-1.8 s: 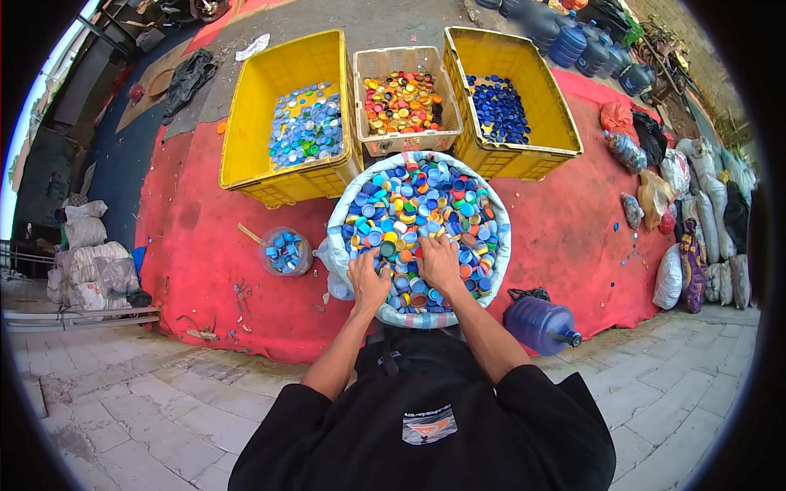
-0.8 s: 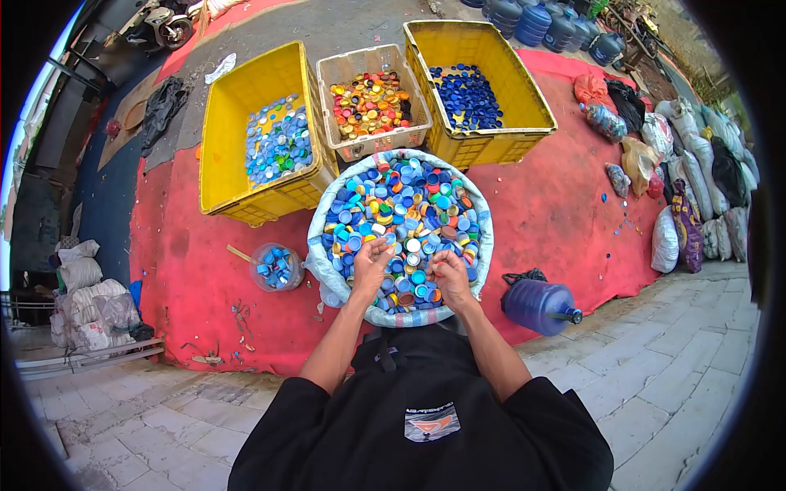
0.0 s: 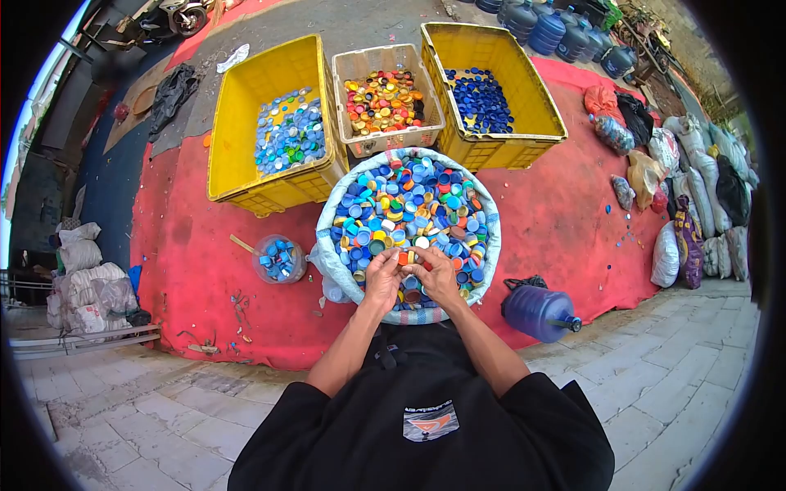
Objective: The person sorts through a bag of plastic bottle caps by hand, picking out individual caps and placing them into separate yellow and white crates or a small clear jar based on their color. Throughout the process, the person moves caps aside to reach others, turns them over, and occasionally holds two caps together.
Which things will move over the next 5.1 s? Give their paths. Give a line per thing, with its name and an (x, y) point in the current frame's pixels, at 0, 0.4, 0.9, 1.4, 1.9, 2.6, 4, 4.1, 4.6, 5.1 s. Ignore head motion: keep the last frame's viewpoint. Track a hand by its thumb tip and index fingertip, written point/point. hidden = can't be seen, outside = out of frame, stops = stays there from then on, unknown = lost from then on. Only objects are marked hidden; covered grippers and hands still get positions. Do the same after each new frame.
handful of orange and brown bottle caps: (404, 259) (388, 260) (417, 260) (420, 263) (423, 266) (416, 280) (408, 276) (410, 276) (411, 280) (409, 270)
left hand: (398, 253)/(400, 248) (375, 248)/(390, 249) (431, 267)/(422, 257) (463, 272)/(463, 256) (430, 242)/(441, 247) (424, 247)/(430, 258) (406, 255)/(417, 255) (407, 255)/(417, 256) (410, 259)/(419, 261) (408, 254)/(416, 251)
right hand: (405, 269)/(410, 249) (407, 259)/(422, 229) (483, 255)/(486, 247) (489, 279)/(492, 272) (466, 269)/(471, 257) (431, 265)/(437, 245) (464, 273)/(461, 263) (463, 272)/(460, 263) (462, 266)/(468, 262) (468, 246)/(461, 236)

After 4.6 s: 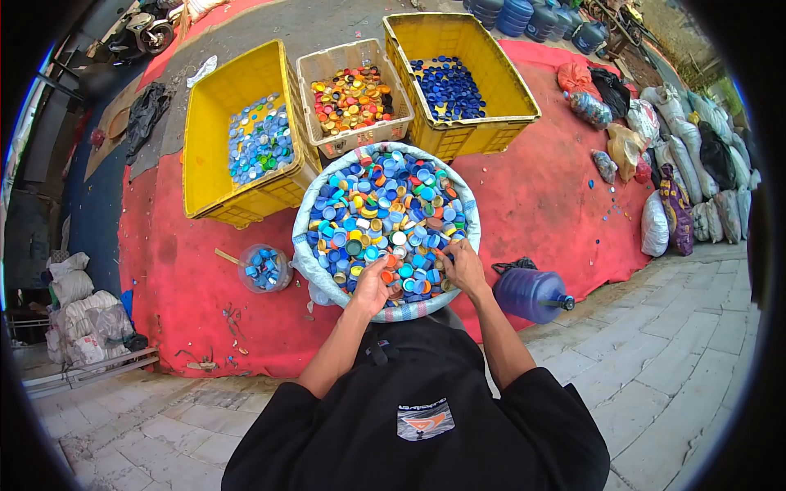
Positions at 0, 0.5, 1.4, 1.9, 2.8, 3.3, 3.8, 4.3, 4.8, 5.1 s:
blue and white can: hidden hidden hidden hidden hidden hidden (408, 278) (409, 277) (413, 270) (399, 265)
scoop of mixed bottle caps: hidden hidden hidden hidden (413, 281) (398, 264) (374, 227) hidden hidden hidden
left hand: (386, 256)/(396, 257) (383, 251)/(391, 247) (328, 144)/(345, 147) (398, 267)/(403, 278) (385, 267)/(405, 277) (369, 245)/(392, 251) (335, 213)/(331, 219) (381, 297)/(354, 275) (384, 275)/(360, 272) (368, 257)/(367, 253)
right hand: (441, 258)/(447, 252) (444, 236)/(435, 227) (426, 143)/(433, 126) (452, 256)/(462, 256) (430, 256)/(427, 259) (409, 225)/(397, 230) (412, 206)/(409, 203) (402, 292)/(425, 264) (401, 276)/(422, 264) (393, 270)/(406, 253)

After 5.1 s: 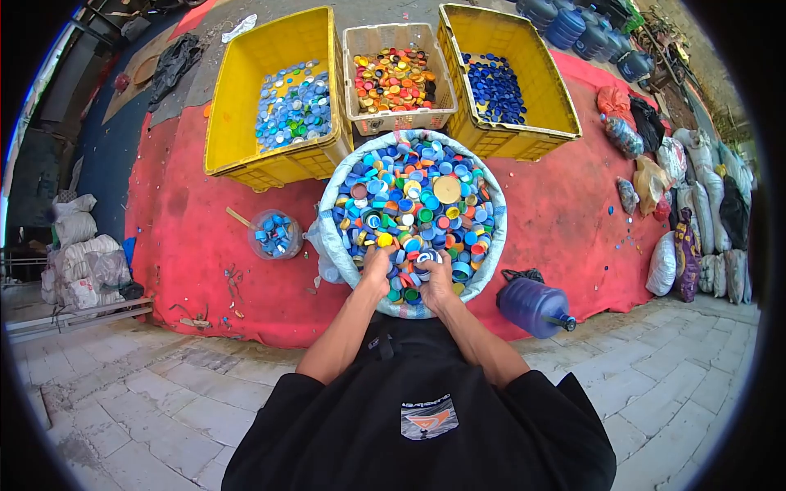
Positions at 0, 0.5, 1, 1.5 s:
blue and white can: (427, 260) (423, 203) (415, 220) (380, 230)
scoop of mixed bottle caps: (403, 266) (395, 213) hidden hidden
left hand: (393, 245)/(392, 241) (386, 195)/(378, 192) (429, 235)/(413, 194) (387, 237)/(384, 222)
right hand: (418, 263)/(432, 247) (427, 194)/(413, 197) (420, 208)/(416, 205) (459, 177)/(476, 173)

